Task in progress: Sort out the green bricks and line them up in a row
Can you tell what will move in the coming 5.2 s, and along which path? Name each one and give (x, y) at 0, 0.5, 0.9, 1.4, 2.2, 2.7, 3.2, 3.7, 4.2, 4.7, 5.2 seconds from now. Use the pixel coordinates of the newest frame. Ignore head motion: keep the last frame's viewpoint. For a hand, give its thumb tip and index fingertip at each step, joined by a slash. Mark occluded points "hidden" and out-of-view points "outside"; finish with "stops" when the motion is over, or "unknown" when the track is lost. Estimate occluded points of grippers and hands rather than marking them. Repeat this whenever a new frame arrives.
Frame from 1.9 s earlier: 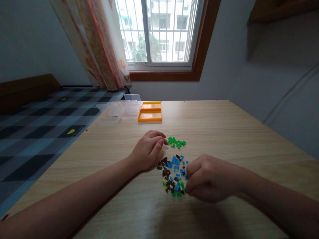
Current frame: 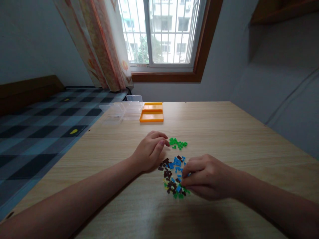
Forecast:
right hand: (189, 188)/(182, 189) (192, 183)/(187, 187) (189, 188)/(185, 191) (193, 182)/(189, 184) (193, 194)/(188, 196) (196, 191)/(195, 196) (194, 192)/(193, 196) (193, 197)/(191, 201) (193, 197)/(187, 198) stops

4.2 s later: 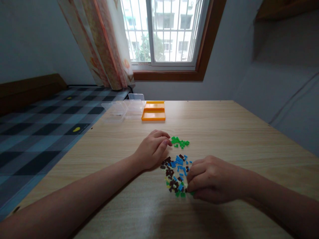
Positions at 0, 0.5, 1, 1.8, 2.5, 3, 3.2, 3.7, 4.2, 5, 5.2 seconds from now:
bunch of small green bricks: (192, 193) (191, 192) (191, 192) (203, 182) (188, 145) (188, 145) (188, 145) hidden hidden hidden hidden
left hand: (167, 140)/(172, 147) (167, 141)/(172, 147) (167, 141)/(172, 147) (167, 142)/(172, 148) (170, 144)/(173, 149) (173, 157)/(162, 158) (169, 169)/(159, 159) (168, 183)/(164, 169) (164, 183)/(164, 169) (167, 181)/(164, 169) (165, 184)/(164, 169)
right hand: (195, 195)/(190, 196) (194, 195)/(190, 194) (193, 196)/(190, 195) (208, 181)/(203, 188) (197, 145)/(194, 146) (194, 154)/(187, 155) (196, 166)/(187, 167) (196, 189)/(186, 194) (191, 198)/(183, 197) (194, 204)/(189, 205) (191, 200)/(185, 201)

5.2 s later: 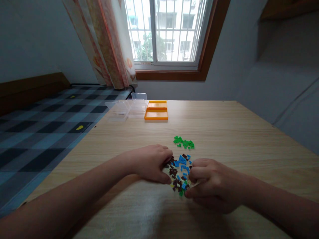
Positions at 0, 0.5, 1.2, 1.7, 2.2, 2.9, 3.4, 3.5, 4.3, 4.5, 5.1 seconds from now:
left hand: (169, 183)/(168, 168) (167, 186)/(166, 167) (164, 160)/(159, 153) (174, 141)/(166, 151) (178, 190)/(175, 161) (182, 198)/(176, 163) (164, 189)/(172, 162) (161, 182)/(168, 161) (173, 145)/(165, 148) (172, 147)/(169, 149) (170, 158)/(178, 164)
right hand: (196, 199)/(189, 200) (195, 203)/(187, 202) (193, 203)/(185, 200) (199, 194)/(192, 193) (196, 203)/(186, 196) (195, 204)/(187, 198) (203, 205)/(208, 207) (206, 202)/(213, 206) (193, 151)/(191, 152) (195, 147)/(192, 148) (198, 170)/(191, 171)

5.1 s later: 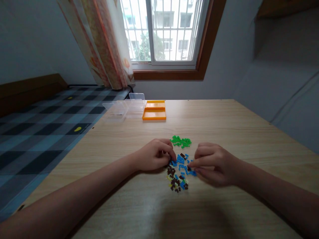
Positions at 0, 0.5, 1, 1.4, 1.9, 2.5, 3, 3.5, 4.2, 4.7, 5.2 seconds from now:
left hand: (168, 158)/(176, 163) (167, 170)/(177, 178) (168, 169)/(177, 176) (169, 167)/(181, 167) (172, 166)/(181, 166) (172, 165)/(180, 165) (170, 165)/(179, 166) (171, 162)/(178, 165) (171, 163)/(178, 165) (172, 162)/(178, 164) (167, 151)/(171, 153)
right hand: (196, 169)/(189, 170) (191, 183)/(187, 184) (191, 183)/(188, 186) (191, 179)/(189, 184) (192, 180)/(192, 187) (194, 174)/(188, 175) (196, 150)/(193, 149) (198, 151)/(191, 152) (191, 178)/(188, 181) (191, 179)/(188, 186) (192, 180)/(187, 186)

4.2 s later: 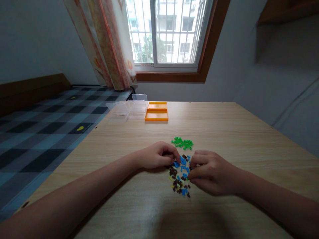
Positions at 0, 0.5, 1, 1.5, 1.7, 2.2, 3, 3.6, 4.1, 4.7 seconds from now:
left hand: (173, 163)/(181, 166) (174, 163)/(180, 165) (169, 151)/(173, 154) (174, 155)/(174, 152) (175, 157)/(174, 152) (176, 156)/(182, 154) (177, 163)/(181, 163) (177, 160)/(183, 160) (178, 164)/(183, 163) (172, 144)/(176, 137)
right hand: (193, 179)/(190, 183) (193, 180)/(190, 187) (194, 181)/(189, 187) (193, 181)/(188, 185) (193, 182)/(189, 186) (197, 145)/(196, 148) (192, 162)/(186, 162) (192, 161)/(188, 163) (191, 165)/(186, 166) (194, 141)/(188, 135)

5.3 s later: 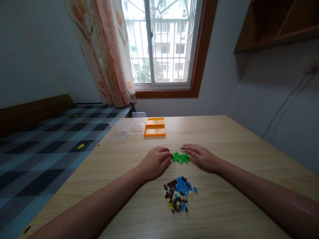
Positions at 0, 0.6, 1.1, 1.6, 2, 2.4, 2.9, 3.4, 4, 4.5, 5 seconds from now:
small green brick: hidden hidden hidden (171, 148) (168, 147) (168, 149) (169, 148) (169, 148) (169, 150) (168, 146) (166, 143)
small green brick: hidden hidden hidden hidden hidden hidden hidden hidden (176, 153) (179, 149) (173, 143)
left hand: (171, 159)/(174, 158) (166, 150)/(173, 152) (168, 153)/(176, 154) (168, 149)/(168, 151) (165, 147)/(168, 148) (165, 151)/(171, 152) (166, 152)/(173, 152) (168, 157)/(177, 158) (164, 148)/(170, 151) (165, 149)/(172, 148) (162, 147)/(169, 144)
right hand: (187, 151)/(180, 150) (181, 151)/(175, 153) (184, 146)/(179, 150) (186, 151)/(182, 155) (185, 151)/(179, 152) (185, 154)/(179, 155) (187, 156)/(176, 155) (185, 156)/(179, 159) (183, 151)/(176, 153) (182, 148)/(179, 149) (175, 143)/(173, 145)

